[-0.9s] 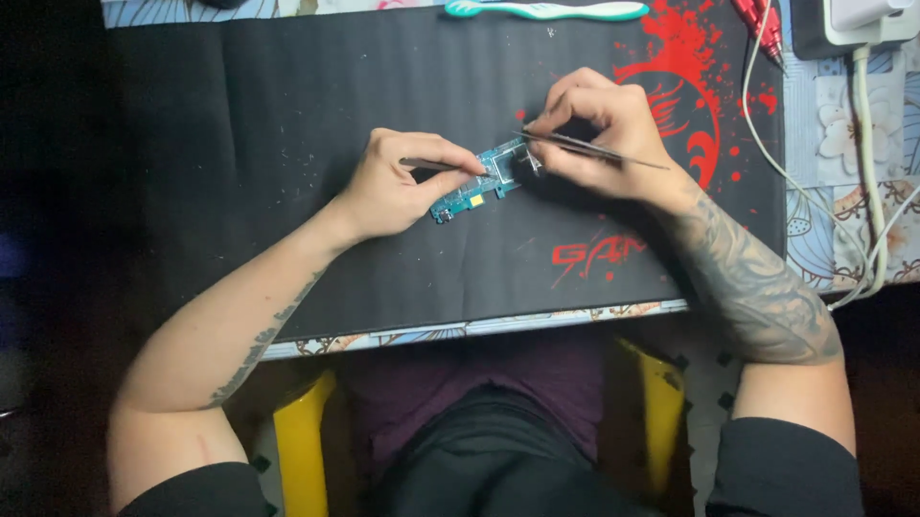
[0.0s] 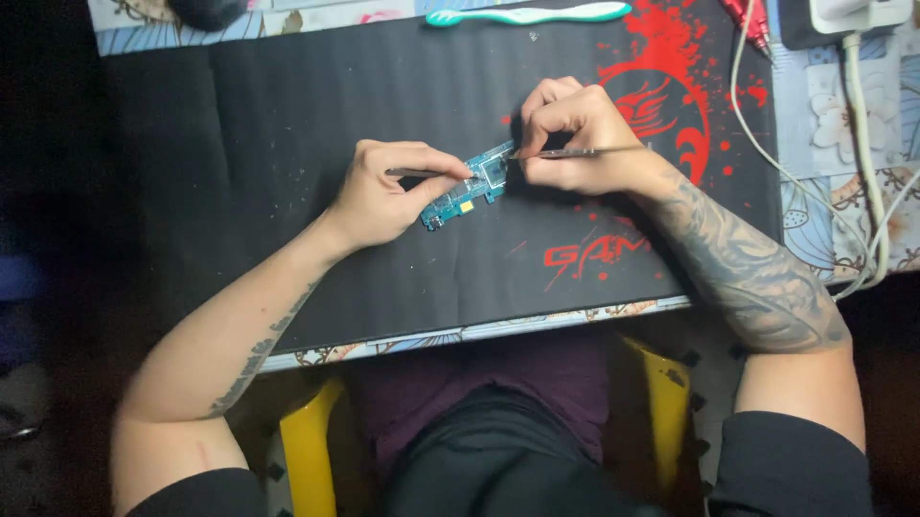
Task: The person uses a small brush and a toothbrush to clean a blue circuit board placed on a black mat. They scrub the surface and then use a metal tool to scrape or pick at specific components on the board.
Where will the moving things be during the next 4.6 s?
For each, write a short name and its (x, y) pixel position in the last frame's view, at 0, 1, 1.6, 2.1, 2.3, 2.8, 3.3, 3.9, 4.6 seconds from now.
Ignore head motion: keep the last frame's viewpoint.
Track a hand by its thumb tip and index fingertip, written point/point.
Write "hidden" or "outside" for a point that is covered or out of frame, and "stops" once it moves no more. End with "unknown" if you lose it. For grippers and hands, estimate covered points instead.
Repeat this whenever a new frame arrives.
black tweezers: (428, 174) (395, 142) (409, 138) (478, 101) (486, 113) (486, 135) stops
thin metal scraping tool: (578, 152) (618, 93) (595, 103) (631, 86) (633, 106) (614, 134) stops
left hand: (461, 176)/(468, 175) (414, 134)/(410, 130) (443, 131)/(428, 136) (518, 102)/(507, 102) (523, 116)/(517, 112) (511, 138)/(508, 141) stops
right hand: (523, 167)/(533, 166) (564, 77)/(557, 75) (555, 98)/(553, 83) (559, 99)/(583, 96) (566, 128)/(588, 128) (553, 156)/(574, 152) (553, 153)/(563, 153) (551, 155)/(572, 152) (549, 156)/(565, 156)

